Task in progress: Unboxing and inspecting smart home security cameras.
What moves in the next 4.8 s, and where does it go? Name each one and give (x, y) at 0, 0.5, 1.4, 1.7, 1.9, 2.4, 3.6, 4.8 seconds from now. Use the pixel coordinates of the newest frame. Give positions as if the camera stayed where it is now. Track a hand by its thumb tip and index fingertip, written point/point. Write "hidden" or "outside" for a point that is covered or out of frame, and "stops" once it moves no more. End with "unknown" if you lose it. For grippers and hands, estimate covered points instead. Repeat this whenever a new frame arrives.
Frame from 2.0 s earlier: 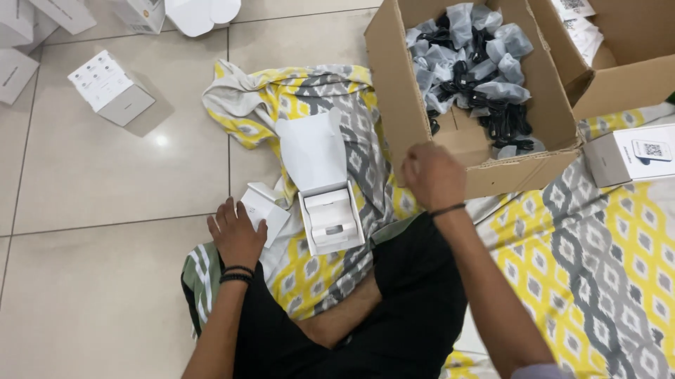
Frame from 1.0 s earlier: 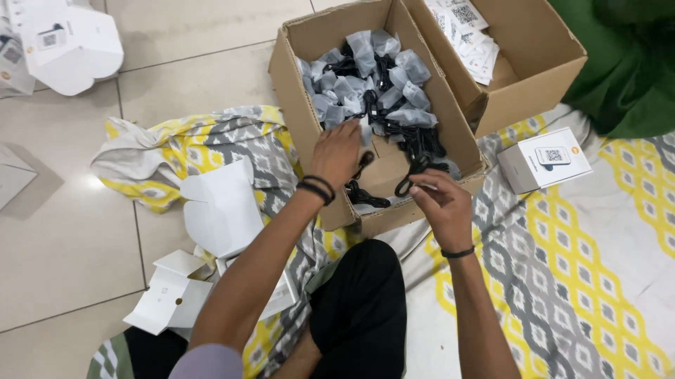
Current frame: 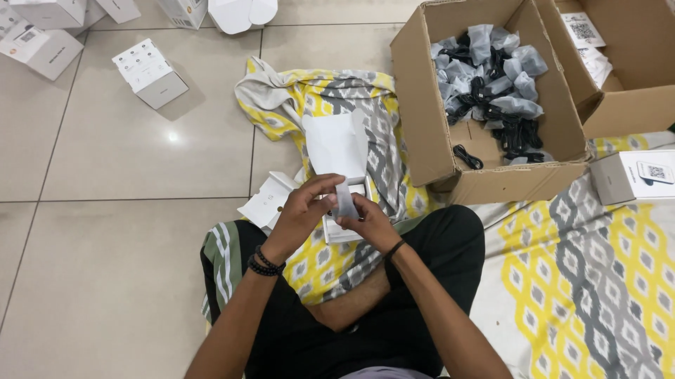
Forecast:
white cardboard insert: (269, 202) (269, 202) (269, 202) (269, 202) (269, 202) (268, 195) (343, 204) (343, 194)
left hand: (334, 200)/(343, 180) (345, 195)/(333, 205) (329, 225)/(326, 199) (331, 228)/(328, 199) (332, 228)/(328, 201) (277, 212)/(249, 205) (326, 210)/(322, 193) (333, 181)/(311, 158)
right hand: (338, 224)/(336, 203) (352, 236)/(347, 215) (350, 196)/(350, 202) (349, 195)/(349, 198) (347, 200)/(350, 194) (288, 191)/(288, 169) (366, 201)/(370, 186) (366, 194)/(375, 176)

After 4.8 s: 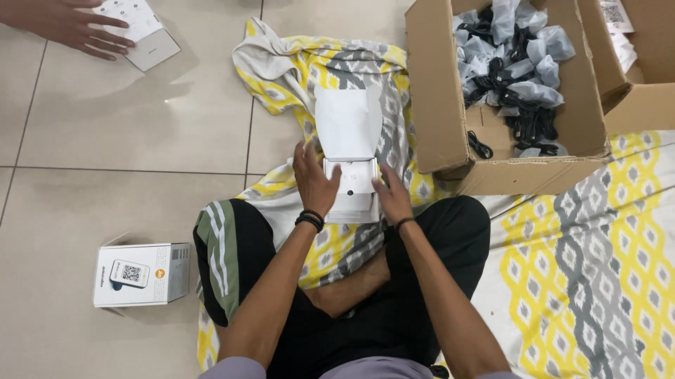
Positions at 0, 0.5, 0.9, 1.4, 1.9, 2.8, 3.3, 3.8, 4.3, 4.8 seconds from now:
white product box with QR picture: (351, 183) (350, 173) (357, 188) (353, 189) (358, 196) (361, 184) (567, 207) (673, 168) stops
white product box with QR picture: (141, 275) (141, 275) (141, 275) (141, 275) (141, 275) (141, 275) (141, 275) (141, 275) (141, 275) (138, 253)
left hand: (341, 169)/(320, 143) (296, 141)/(324, 141) (315, 161)/(328, 152) (313, 166)/(325, 156) (334, 191)/(329, 180) (347, 188)/(328, 169) (546, 239)/(546, 176) (603, 210)/(622, 176) (187, 278)/(168, 267) (117, 283)/(116, 282)
right hand: (373, 184)/(384, 164) (413, 138)/(378, 140) (398, 152)/(374, 151) (395, 155)/(374, 150) (389, 190)/(379, 180) (380, 188)/(389, 167) (573, 261)/(629, 227) (662, 204)/outside (198, 232)/(192, 217) (168, 255)/(158, 243)

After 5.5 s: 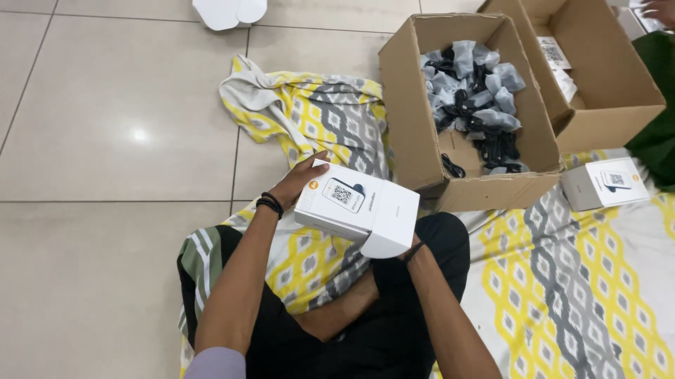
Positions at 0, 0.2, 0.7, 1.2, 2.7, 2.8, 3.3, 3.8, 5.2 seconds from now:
white product box with QR picture: (353, 207) (371, 207) (360, 192) (350, 198) (349, 201) (349, 201) (349, 201) (349, 201) (360, 203)
white cardboard insert: hidden hidden hidden (345, 206) (288, 200) (279, 206) stops
coiled black cable: (452, 166) (452, 166) (452, 166) (452, 166) hidden (453, 151) (466, 142) (449, 175) hidden
adapter in translucent bag: hidden hidden hidden hidden hidden hidden (449, 104) (476, 115) (351, 209)
left hand: (325, 166)/(326, 155) (347, 168)/(340, 152) (354, 231)/(365, 210) (346, 135)/(351, 113) (284, 207)/(267, 187) (317, 191)/(309, 169) (438, 119)/(435, 119) (457, 112)/(449, 106) (340, 211)/(338, 187)
right hand: (388, 215)/(376, 212) (390, 214)/(376, 208) (371, 238)/(377, 223) (359, 235)/(352, 222) (444, 148)/(444, 146) (453, 146)/(457, 139) (453, 153)/(455, 152) (458, 176)/(450, 176) (351, 207)/(350, 215)

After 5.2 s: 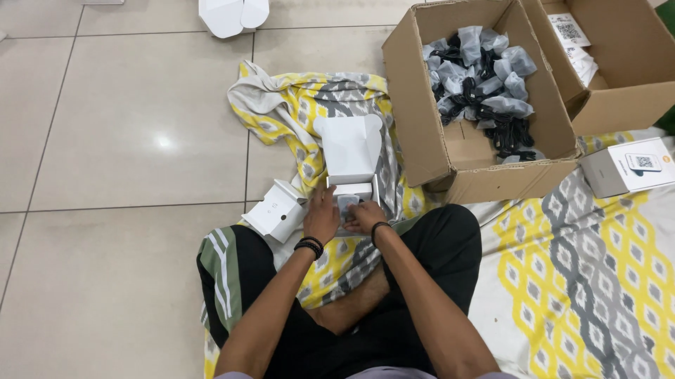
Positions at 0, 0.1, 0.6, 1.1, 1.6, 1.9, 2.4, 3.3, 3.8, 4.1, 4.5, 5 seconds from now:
white product box with QR picture: (353, 200) (353, 199) (352, 194) (348, 191) (348, 191) (348, 191) (348, 191) (350, 182) (349, 215) (350, 206) (353, 213) (350, 201)
white cardboard insert: (276, 212) (276, 212) (276, 212) (271, 204) (336, 187) (355, 200) (351, 206) (348, 191) hidden hidden hidden hidden
adapter in translucent bag: (348, 206) (348, 205) (351, 196) (351, 190) hidden hidden hidden hidden hidden hidden hidden hidden
left hand: (335, 210)/(332, 186) (335, 214)/(332, 186) (335, 216)/(330, 186) (279, 225)/(244, 215) (313, 208)/(306, 182) (329, 207)/(331, 187) (331, 214)/(328, 197) (304, 134)/(314, 135) (333, 200)/(316, 176) (319, 199)/(325, 191) (321, 190)/(321, 188) (329, 195)/(316, 179)
right hand: (348, 204)/(348, 213) (347, 202)/(347, 212) (352, 193)/(350, 198) (327, 194)/(327, 177) (360, 193)/(364, 175) (379, 201)/(384, 186) (372, 211)/(376, 191) (398, 131)/(375, 141) (363, 202)/(373, 182) (377, 199)/(370, 189) (383, 190)/(371, 182) (370, 198)/(375, 179)

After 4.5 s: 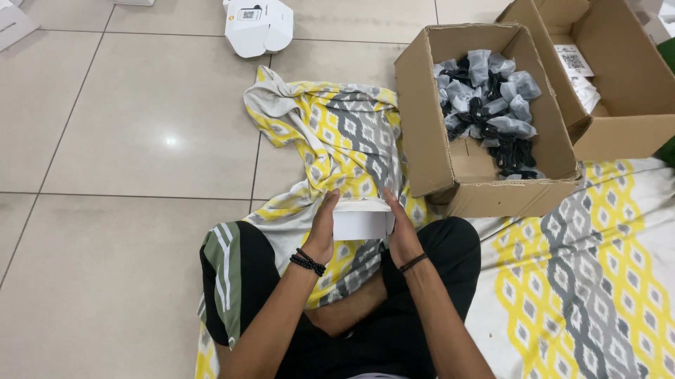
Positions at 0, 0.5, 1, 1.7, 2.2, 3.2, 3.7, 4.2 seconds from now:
white product box with QR picture: (361, 219) (358, 208) (375, 231) (616, 199) stops
white product box with QR picture: hidden hidden hidden hidden (220, 195) (310, 179) (339, 189) (339, 187)
left hand: (335, 193)/(333, 192) (341, 199)/(328, 183) (374, 241)/(352, 212) (606, 254)/(615, 219) (279, 222)/(269, 203) (290, 176)/(283, 161) (352, 242)/(359, 203) (341, 214)/(348, 202)
right hand: (395, 198)/(382, 190) (380, 205)/(386, 188) (396, 245)/(404, 216) (638, 240)/(668, 234) (313, 218)/(313, 203) (337, 186)/(352, 174) (376, 223)/(382, 216) (353, 225)/(352, 209)

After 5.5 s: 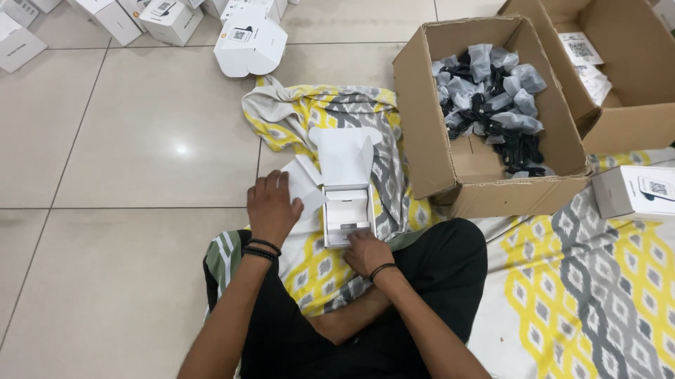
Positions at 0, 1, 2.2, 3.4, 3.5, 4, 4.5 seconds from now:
white cardboard insert: (302, 186) (283, 213) (283, 213) (283, 213) (283, 213) (283, 213) (284, 204)
coiled black cable: hidden (487, 120) (331, 211) hidden hidden (333, 202) hidden
adapter in translucent bag: hidden (452, 97) (343, 199) (351, 203) (350, 202) (351, 198) (348, 204)
left hand: (297, 201)/(286, 175) (452, 112)/(452, 110) (336, 176)/(336, 176) (331, 222)/(332, 205) (331, 222)/(332, 205) (333, 229)/(333, 210) (290, 227)/(280, 210)
right hand: (346, 255)/(352, 238) (482, 127)/(486, 126) (340, 222)/(339, 209) (345, 199)/(344, 203) (345, 200)/(343, 204) (348, 194)/(349, 198) (304, 206)/(305, 188)

